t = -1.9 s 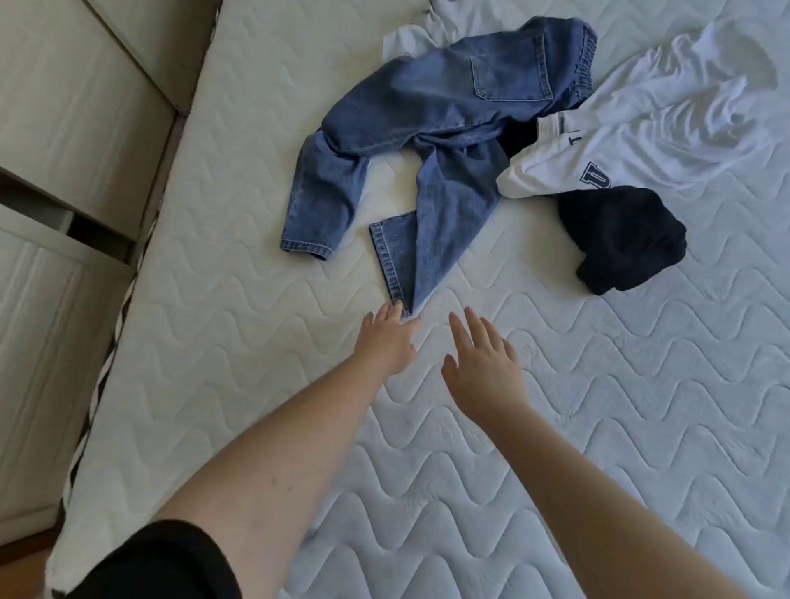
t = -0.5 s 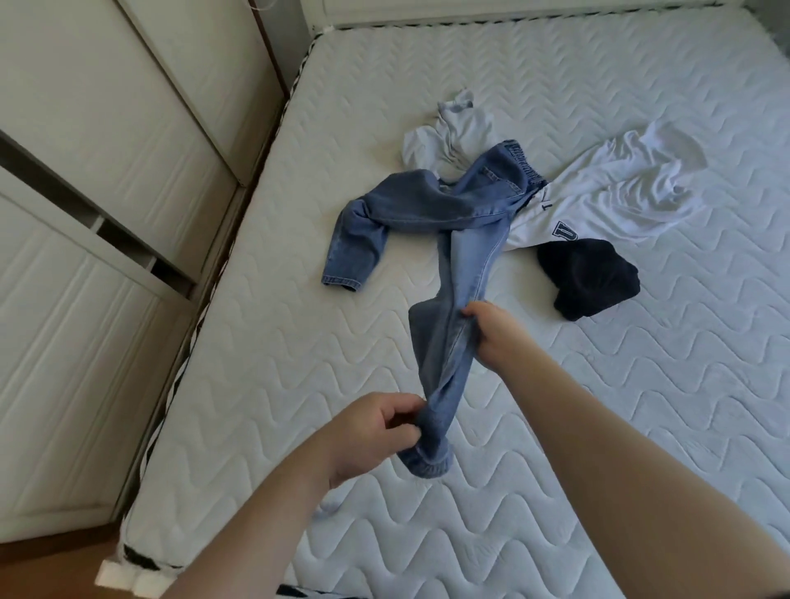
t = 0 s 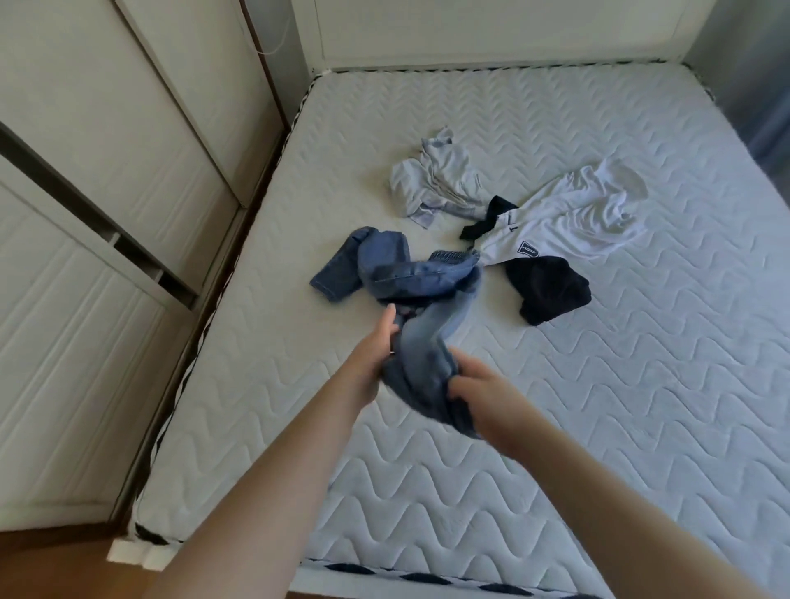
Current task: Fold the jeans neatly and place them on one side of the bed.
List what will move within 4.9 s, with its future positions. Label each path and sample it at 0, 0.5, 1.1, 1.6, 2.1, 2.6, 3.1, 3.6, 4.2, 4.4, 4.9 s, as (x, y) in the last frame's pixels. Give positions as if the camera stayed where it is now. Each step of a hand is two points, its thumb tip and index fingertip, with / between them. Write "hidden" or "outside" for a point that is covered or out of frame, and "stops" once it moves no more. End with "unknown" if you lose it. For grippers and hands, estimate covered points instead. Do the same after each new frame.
blue jeans: (420, 296) (430, 372) (417, 417) (428, 461) (403, 485) (379, 482) (370, 425) (390, 433) (447, 498) (451, 514) (459, 535)
left hand: (398, 309)/(423, 334) (417, 439)/(435, 414) (376, 465)/(376, 478) (489, 376)/(474, 424) (480, 433)/(448, 475) (415, 439)/(416, 453) (433, 501)/(423, 502) (426, 509)/(460, 506) (442, 369)/(468, 356) (487, 392)/(535, 391) (485, 430)/(557, 459)
right hand: (448, 397)/(417, 374) (480, 411)/(469, 422) (478, 424)/(476, 417) (473, 488)/(437, 451) (427, 504)/(400, 486) (414, 537)/(390, 511) (448, 395)/(465, 435) (518, 433)/(512, 429) (575, 451)/(541, 422) (574, 477)/(548, 451) (586, 519)/(569, 503)

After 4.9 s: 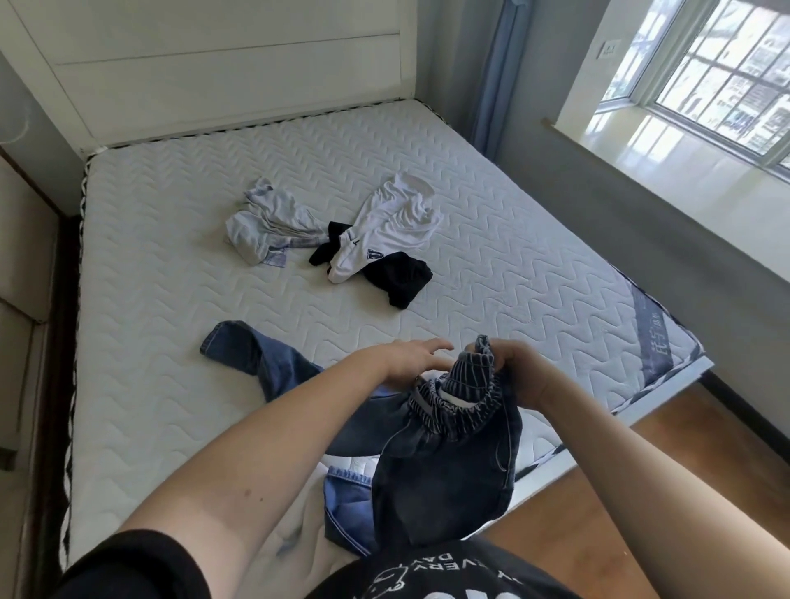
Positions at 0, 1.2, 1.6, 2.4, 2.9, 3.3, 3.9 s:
blue jeans: (426, 451) (440, 414) (431, 416) (433, 300) (443, 200) (450, 113) (481, 49)
left hand: (409, 377)/(459, 368) (389, 363)/(383, 362) (390, 387)/(367, 372) (364, 227)/(349, 232) (365, 31)/(326, 44) outside outside
right hand: (485, 371)/(473, 367) (502, 342)/(493, 328) (497, 348)/(501, 340) (495, 199)/(502, 201) (532, 41)/(538, 46) outside outside

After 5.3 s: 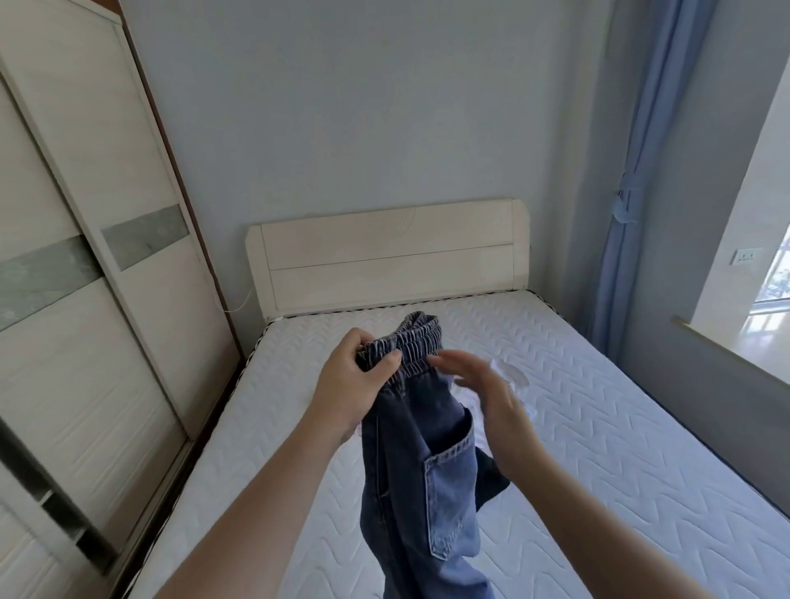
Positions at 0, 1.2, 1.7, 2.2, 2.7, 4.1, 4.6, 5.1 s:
blue jeans: (422, 469) (407, 552) (419, 562) (465, 531) (642, 460) outside outside outside
left hand: (399, 349)/(380, 358) (353, 451)/(362, 410) (364, 456)/(368, 417) (408, 414)/(405, 375) (504, 383)/(492, 355) outside outside outside
right hand: (476, 360)/(438, 350) (361, 424)/(381, 401) (478, 534)/(468, 550) (552, 479)/(518, 483) (784, 361)/(769, 371) outside outside outside

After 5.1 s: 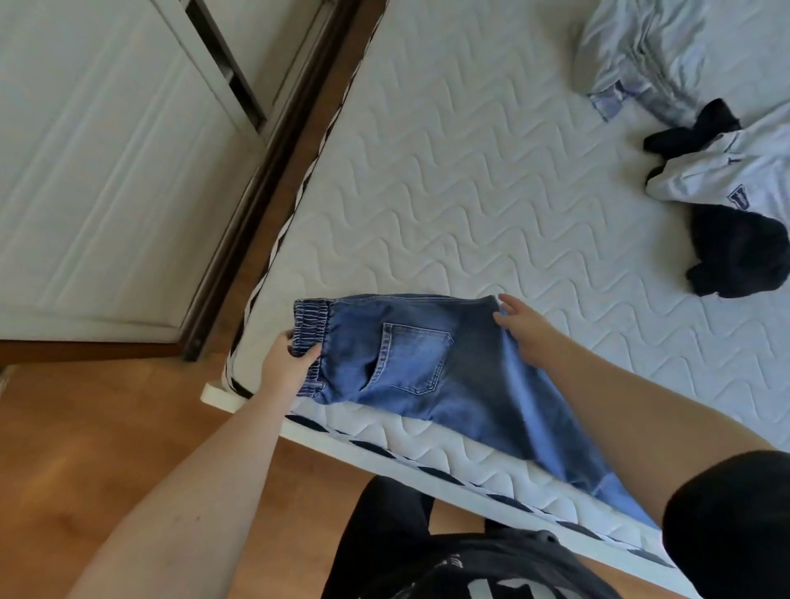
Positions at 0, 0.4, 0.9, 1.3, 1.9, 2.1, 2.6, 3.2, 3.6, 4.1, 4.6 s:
blue jeans: (475, 377) (493, 385) (493, 385) (493, 385) (504, 388) (512, 391) (511, 392) (501, 381) (477, 370) stops
left hand: (323, 346)/(304, 336) (389, 374)/(383, 349) (557, 427)/(563, 402) (640, 487)/(642, 462) (680, 483)/(678, 462) (682, 471)/(676, 458) (690, 478)/(689, 472) (572, 375)/(600, 394) (500, 355)/(518, 341) (526, 417)/(533, 395) (663, 463)/(675, 445)
right hand: (495, 319)/(496, 301) (530, 371)/(524, 346) (677, 481)/(678, 459) (742, 548)/(749, 532) (722, 485)/(739, 481) (734, 497)/(724, 485) (707, 528)/(687, 501) (583, 426)/(616, 412) (481, 379)/(474, 355) (580, 433)/(581, 407) (721, 498)/(762, 478)

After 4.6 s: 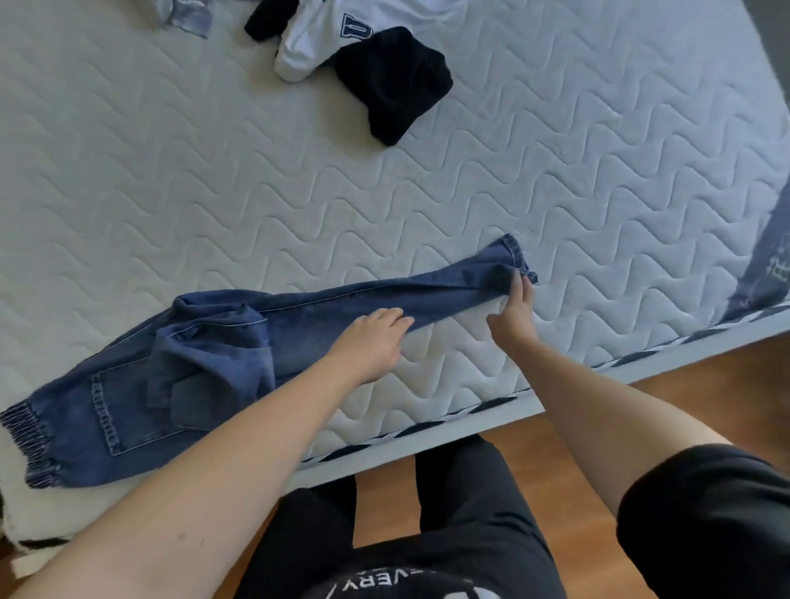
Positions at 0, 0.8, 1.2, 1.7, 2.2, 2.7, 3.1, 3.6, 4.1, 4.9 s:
blue jeans: (259, 352) (253, 355) (232, 361) (228, 344) (360, 366) (397, 353) (414, 341) (379, 344) stops
left hand: (396, 336)/(408, 309) (471, 334)/(479, 287) (455, 303)/(449, 295) (443, 273)/(439, 277) (546, 269)/(541, 253) (616, 201)/(605, 199) (624, 194)/(621, 192) (548, 246)/(550, 238) (363, 331)/(366, 318) (394, 287)/(391, 283)
right hand: (496, 318)/(518, 274) (503, 321)/(498, 310) (497, 356)/(497, 348) (513, 397)/(528, 407) (603, 398)/(622, 418) (677, 323)/(672, 330) (678, 302)/(683, 307) (629, 328)/(620, 319) (505, 358)/(499, 345) (488, 350)/(490, 356)

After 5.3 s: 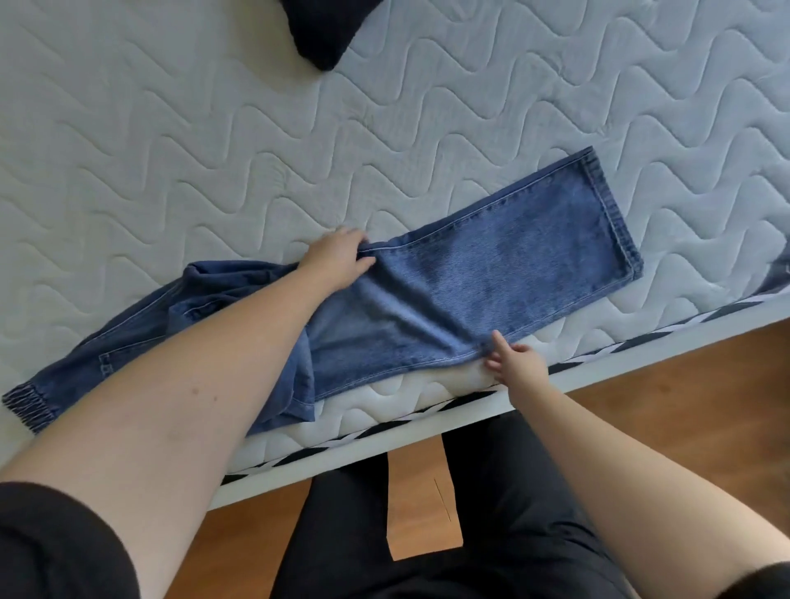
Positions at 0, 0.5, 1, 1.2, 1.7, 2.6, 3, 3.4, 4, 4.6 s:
blue jeans: (339, 327) (393, 318) (441, 314) (445, 307) (420, 314) (325, 319) (282, 347) (231, 410) (146, 528) outside
left hand: (372, 258)/(363, 247) (469, 217)/(468, 209) (543, 169)/(559, 167) (571, 165)/(562, 158) (551, 149)/(555, 138) (225, 365)/(176, 345) (212, 409)/(221, 393) (154, 484)/(174, 493) (121, 550)/(148, 497) outside
right hand: (491, 332)/(499, 348) (624, 274)/(632, 271) (686, 262)/(680, 265) (639, 252)/(649, 259) (647, 277)/(656, 286) (309, 386)/(320, 345) (250, 392)/(258, 403) (238, 406)/(240, 400) outside/(169, 588) outside

